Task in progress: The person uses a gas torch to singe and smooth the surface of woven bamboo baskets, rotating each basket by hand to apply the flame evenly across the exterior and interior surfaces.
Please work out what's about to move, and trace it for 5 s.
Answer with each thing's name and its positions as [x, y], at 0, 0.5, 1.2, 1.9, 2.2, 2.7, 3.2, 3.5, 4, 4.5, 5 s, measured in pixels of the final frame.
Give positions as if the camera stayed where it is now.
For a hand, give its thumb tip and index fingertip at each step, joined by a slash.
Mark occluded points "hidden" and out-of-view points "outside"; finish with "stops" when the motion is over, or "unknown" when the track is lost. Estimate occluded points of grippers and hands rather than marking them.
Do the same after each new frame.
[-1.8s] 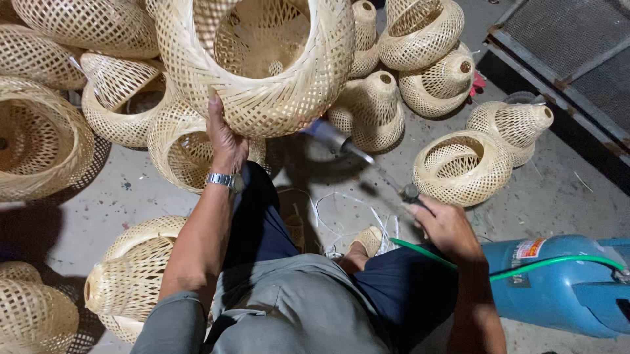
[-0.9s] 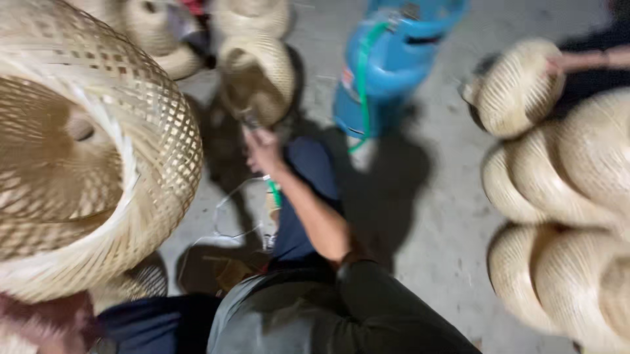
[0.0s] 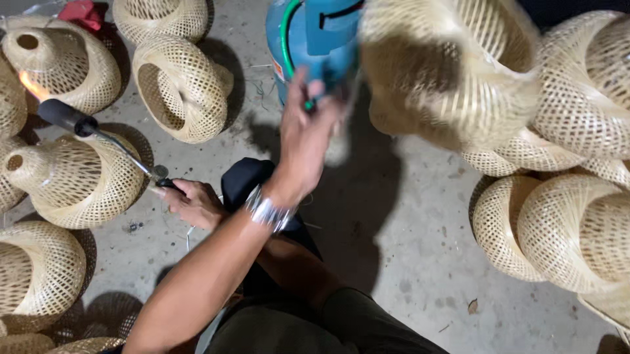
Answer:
gas torch with green hose: [118, 148] [153, 120] [115, 67] [90, 92] [98, 130] [99, 174] [113, 200] [100, 203] [104, 203] [46, 162] [65, 146]
woven bamboo basket: [448, 69] [417, 97] stops
woven bamboo basket: [75, 181] [75, 181] [75, 181] [65, 160] [8, 144] outside outside outside outside outside [17, 315]
left hand: [335, 110]/[314, 71] [169, 307]/[169, 288] [144, 220]/[126, 216] [55, 163]/[41, 157] [2, 175]/outside outside outside outside outside outside outside
right hand: [164, 192]/[160, 189] [181, 164]/[184, 169] [143, 125]/[150, 133] [122, 137]/[133, 146] [130, 157]/[132, 152] [144, 202]/[147, 185] [185, 215]/[178, 207] [186, 216]/[179, 213] [195, 200]/[206, 204] [155, 158]/[165, 164] [163, 140]/[169, 146]

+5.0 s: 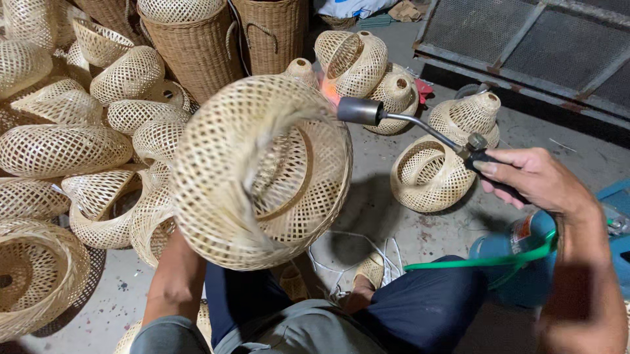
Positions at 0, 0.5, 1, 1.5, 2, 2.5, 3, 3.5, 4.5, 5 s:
gas torch with green hose: [425, 127] [429, 133] [413, 155] [392, 172] [391, 104] [398, 139] [403, 125] [375, 140] [416, 121] [373, 158]
woven bamboo basket: [262, 172] [243, 143] [230, 108] [243, 101] [267, 133] [255, 129] [233, 128] [239, 110] [215, 150] [242, 81]
left hand: [207, 150]/[224, 143] [207, 153]/[229, 147] [200, 149]/[226, 142] [176, 139]/[205, 127] [190, 141]/[217, 133] [181, 143]/[206, 137] [182, 151]/[206, 142] [161, 136]/[177, 135] [186, 158]/[207, 155] [181, 145]/[202, 139]
right hand: [486, 168]/[473, 173] [488, 174]/[476, 179] [465, 195]/[464, 204] [447, 204]/[437, 210] [442, 146]/[437, 161] [460, 170]/[452, 179] [446, 155]/[439, 162] [436, 172]/[432, 184] [469, 153]/[458, 160] [422, 188]/[419, 198]

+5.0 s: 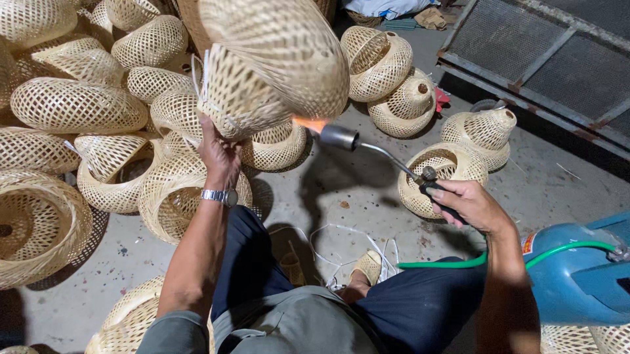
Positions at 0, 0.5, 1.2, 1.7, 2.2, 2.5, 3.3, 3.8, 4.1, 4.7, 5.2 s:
gas torch with green hose: [390, 157] [379, 142] [386, 116] [364, 91] [377, 96] [374, 103] [431, 110] [369, 151] [341, 170] [363, 161] [414, 148]
woven bamboo basket: [271, 65] [257, 88] [265, 93] [277, 107] [305, 140] [312, 147] [337, 184] [292, 99] [259, 81] [211, 61] [221, 84]
left hand: [202, 120]/[222, 117] [232, 125]/[213, 130] [257, 145]/[238, 139] [281, 159]/[273, 153] [345, 181]/[344, 169] [362, 184]/[362, 165] [270, 146]/[296, 153] [232, 95]/[253, 94] [186, 90]/[205, 72] [149, 98]/[173, 78] [155, 103]/[179, 100]
right hand: [435, 193]/[431, 203] [418, 175]/[416, 183] [423, 152]/[423, 150] [397, 125]/[404, 129] [358, 155]/[374, 158] [368, 159]/[386, 159] [419, 172]/[426, 160] [410, 191]/[403, 197] [387, 205]/[382, 209] [403, 198]/[395, 208] [452, 185]/[441, 197]

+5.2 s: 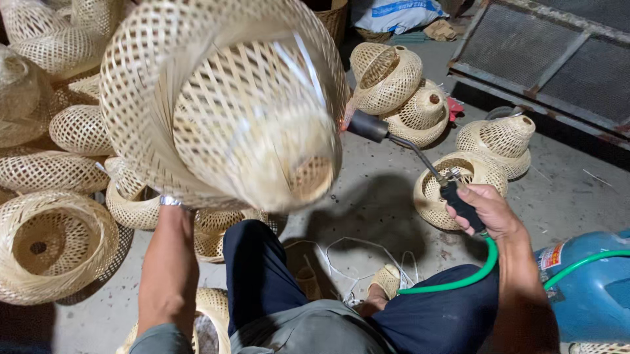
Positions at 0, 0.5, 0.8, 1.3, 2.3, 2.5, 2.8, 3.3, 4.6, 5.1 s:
gas torch with green hose: [418, 153] [450, 129] [436, 122] [427, 135] [430, 133] [426, 132] [420, 125] [423, 134] [402, 71] [380, 171]
woven bamboo basket: [228, 103] [270, 152] [282, 141] [283, 121] [269, 95] [261, 98] [266, 99] [270, 107] [286, 135] [255, 119]
left hand: [168, 124]/[190, 120] [182, 111]/[199, 125] [237, 105]/[223, 131] [219, 98]/[223, 119] [194, 95]/[215, 100] [181, 102]/[205, 92] [192, 107]/[210, 92] [196, 99]/[219, 96] [247, 108]/[255, 121] [204, 113]/[216, 98]
right hand: [459, 188]/[450, 201] [497, 161]/[485, 174] [496, 154]/[489, 173] [487, 161]/[482, 181] [474, 162]/[472, 183] [474, 168]/[468, 185] [464, 162]/[457, 182] [463, 156]/[462, 175] [454, 95]/[454, 114] [433, 183]/[436, 200]

